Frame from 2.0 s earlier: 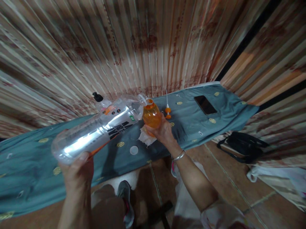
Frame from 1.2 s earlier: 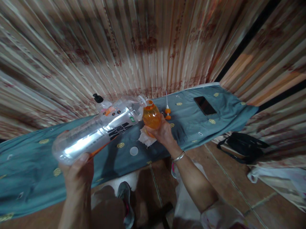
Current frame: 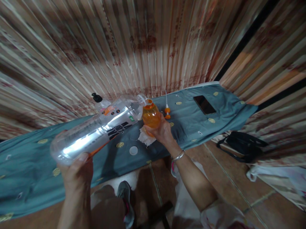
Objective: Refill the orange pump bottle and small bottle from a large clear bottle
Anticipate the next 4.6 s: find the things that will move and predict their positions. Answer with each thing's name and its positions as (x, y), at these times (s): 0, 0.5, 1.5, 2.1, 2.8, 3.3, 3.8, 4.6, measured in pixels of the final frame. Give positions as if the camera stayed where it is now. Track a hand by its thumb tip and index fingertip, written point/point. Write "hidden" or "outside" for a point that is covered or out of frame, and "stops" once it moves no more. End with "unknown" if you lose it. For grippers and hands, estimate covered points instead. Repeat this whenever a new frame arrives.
left hand: (94, 150)/(78, 136) (95, 150)/(78, 136) (93, 150)/(76, 136) (94, 150)/(76, 133) (95, 150)/(70, 129) (95, 150)/(70, 130) (95, 150)/(79, 133) (94, 150)/(78, 132)

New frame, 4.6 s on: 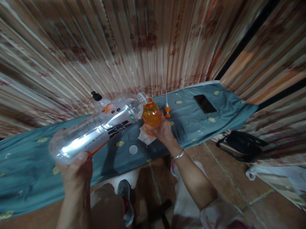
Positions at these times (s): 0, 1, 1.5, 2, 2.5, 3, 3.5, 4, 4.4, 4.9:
left hand: (94, 149)/(77, 131) (94, 149)/(68, 128) (95, 148)/(73, 128) (94, 150)/(77, 131) (95, 149)/(77, 131) (92, 151)/(74, 138) (93, 150)/(71, 130) (95, 149)/(74, 130) (96, 149)/(77, 132) (96, 149)/(79, 132)

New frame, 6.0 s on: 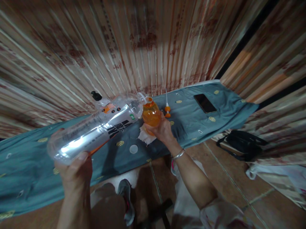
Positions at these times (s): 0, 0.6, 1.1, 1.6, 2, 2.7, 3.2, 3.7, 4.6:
left hand: (93, 150)/(77, 134) (92, 151)/(77, 139) (94, 151)/(80, 137) (93, 151)/(77, 135) (91, 152)/(75, 138) (91, 152)/(77, 140) (91, 153)/(77, 139) (92, 151)/(77, 136) (90, 153)/(75, 140)

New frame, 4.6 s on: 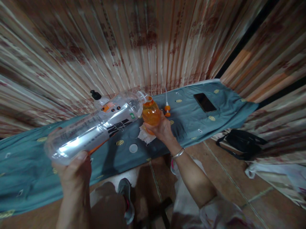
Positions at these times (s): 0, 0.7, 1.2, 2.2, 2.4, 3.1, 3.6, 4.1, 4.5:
left hand: (90, 152)/(74, 140) (89, 151)/(75, 144) (89, 152)/(74, 143) (90, 151)/(74, 142) (90, 152)/(72, 139) (90, 151)/(71, 135) (90, 152)/(72, 136) (89, 153)/(72, 138) (89, 152)/(68, 134)

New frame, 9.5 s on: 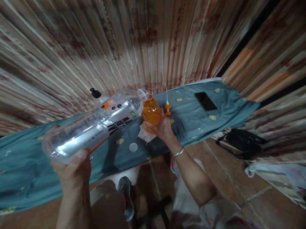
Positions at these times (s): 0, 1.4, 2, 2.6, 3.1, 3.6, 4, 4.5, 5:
left hand: (88, 152)/(63, 131) (90, 150)/(63, 131) (90, 151)/(62, 130) stops

